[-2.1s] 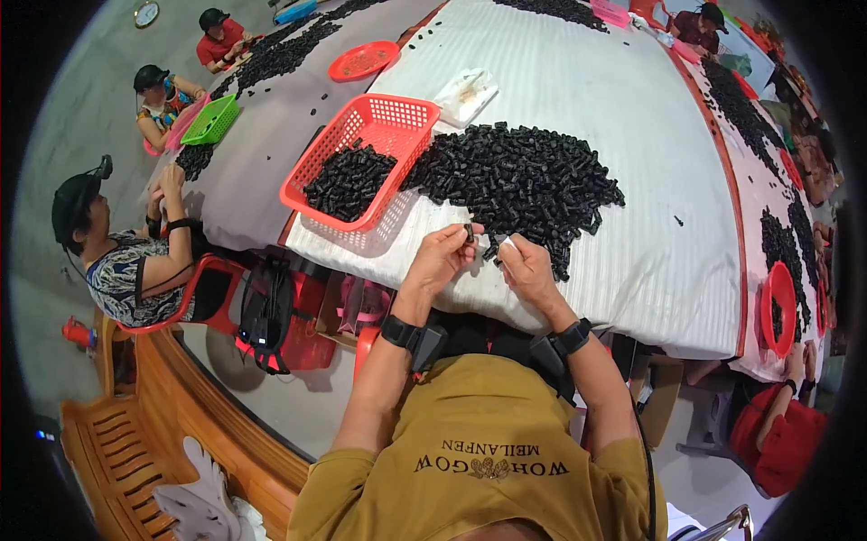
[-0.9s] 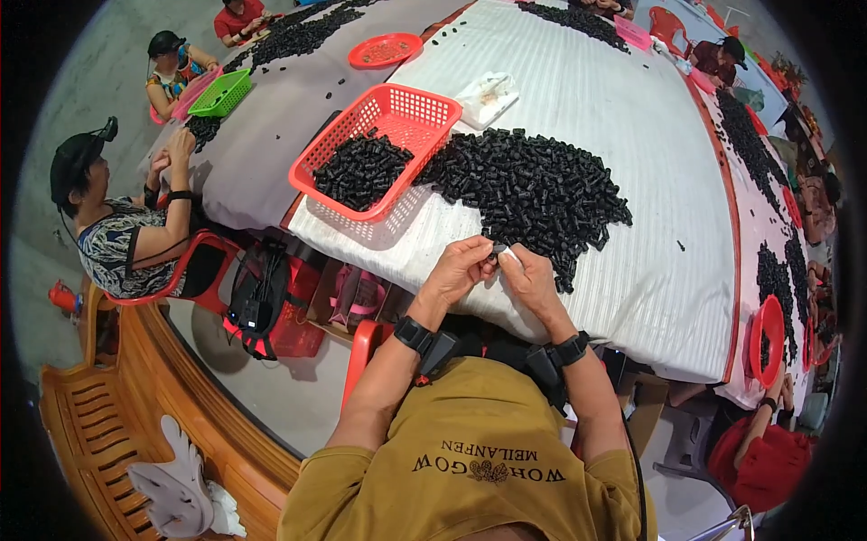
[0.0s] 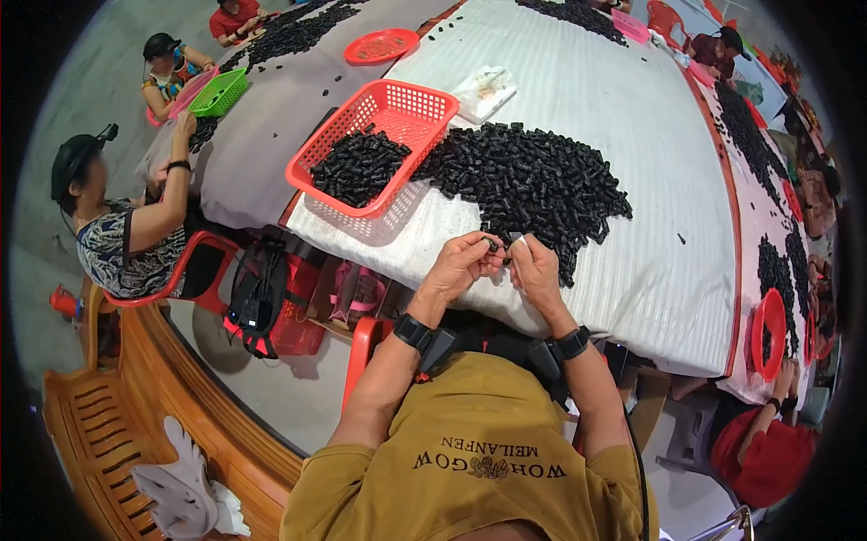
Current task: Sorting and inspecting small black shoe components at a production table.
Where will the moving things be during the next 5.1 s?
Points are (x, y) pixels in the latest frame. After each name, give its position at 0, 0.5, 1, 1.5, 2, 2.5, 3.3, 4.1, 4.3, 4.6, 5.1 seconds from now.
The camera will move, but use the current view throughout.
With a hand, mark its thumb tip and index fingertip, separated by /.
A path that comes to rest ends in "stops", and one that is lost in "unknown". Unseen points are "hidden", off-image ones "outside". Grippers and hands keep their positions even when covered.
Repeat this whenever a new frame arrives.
small white-handled trimming blade: (519, 241) (506, 244) (502, 245) (509, 243) (516, 242) (505, 244) stops

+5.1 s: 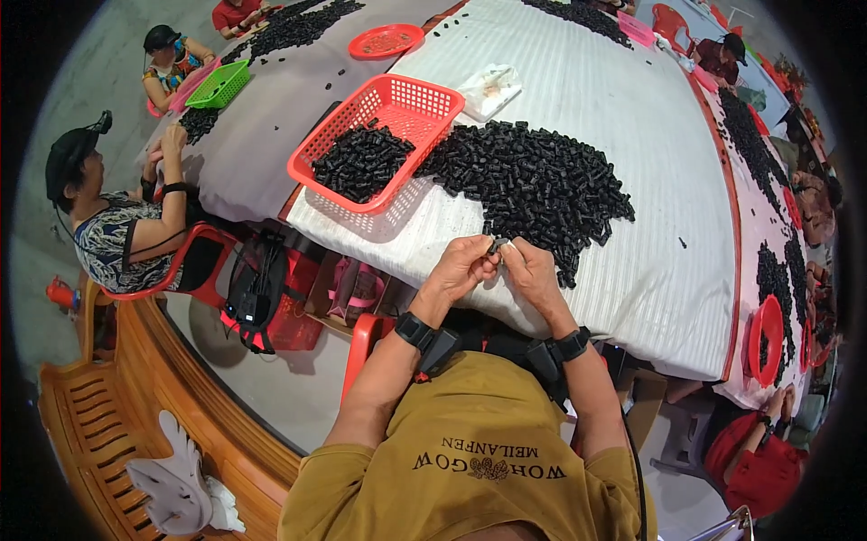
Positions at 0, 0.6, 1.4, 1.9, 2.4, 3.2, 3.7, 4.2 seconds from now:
small white-handled trimming blade: (505, 245) (508, 244) (507, 245) (507, 244) (514, 243) (526, 238) stops
left hand: (487, 238)/(494, 251) (486, 236)/(490, 248) (488, 238)/(492, 248) (489, 236)/(493, 247) (487, 234)/(491, 245) (431, 182)/(433, 183) (497, 251)/(494, 240) (495, 240)/(494, 240)
right hand: (506, 247)/(506, 255) (508, 247)/(510, 258) (505, 250)/(509, 259) (506, 247)/(509, 257) (511, 249)/(511, 262) (523, 241)/(516, 259) stops

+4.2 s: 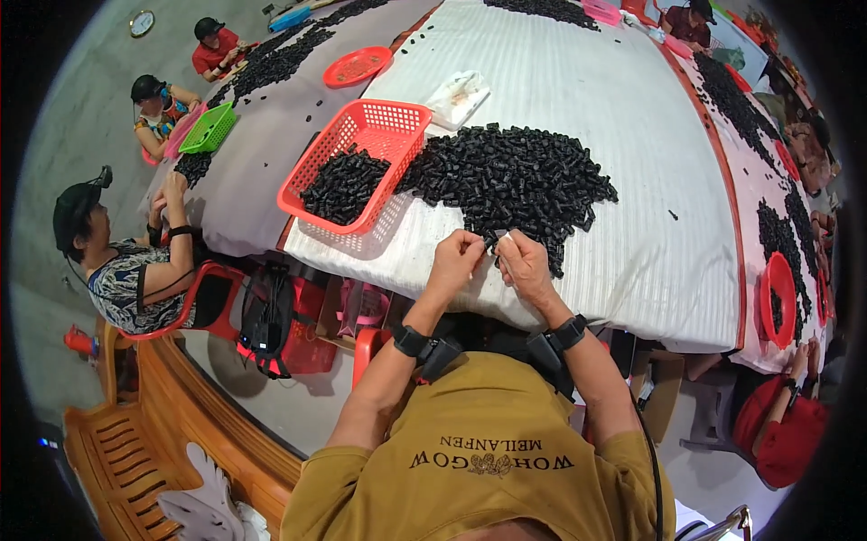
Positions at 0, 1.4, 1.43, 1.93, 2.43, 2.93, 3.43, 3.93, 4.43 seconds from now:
small white-handled trimming blade: (507, 235) (493, 245) stops
right hand: (501, 241)/(500, 256) (492, 249)/(498, 259) stops

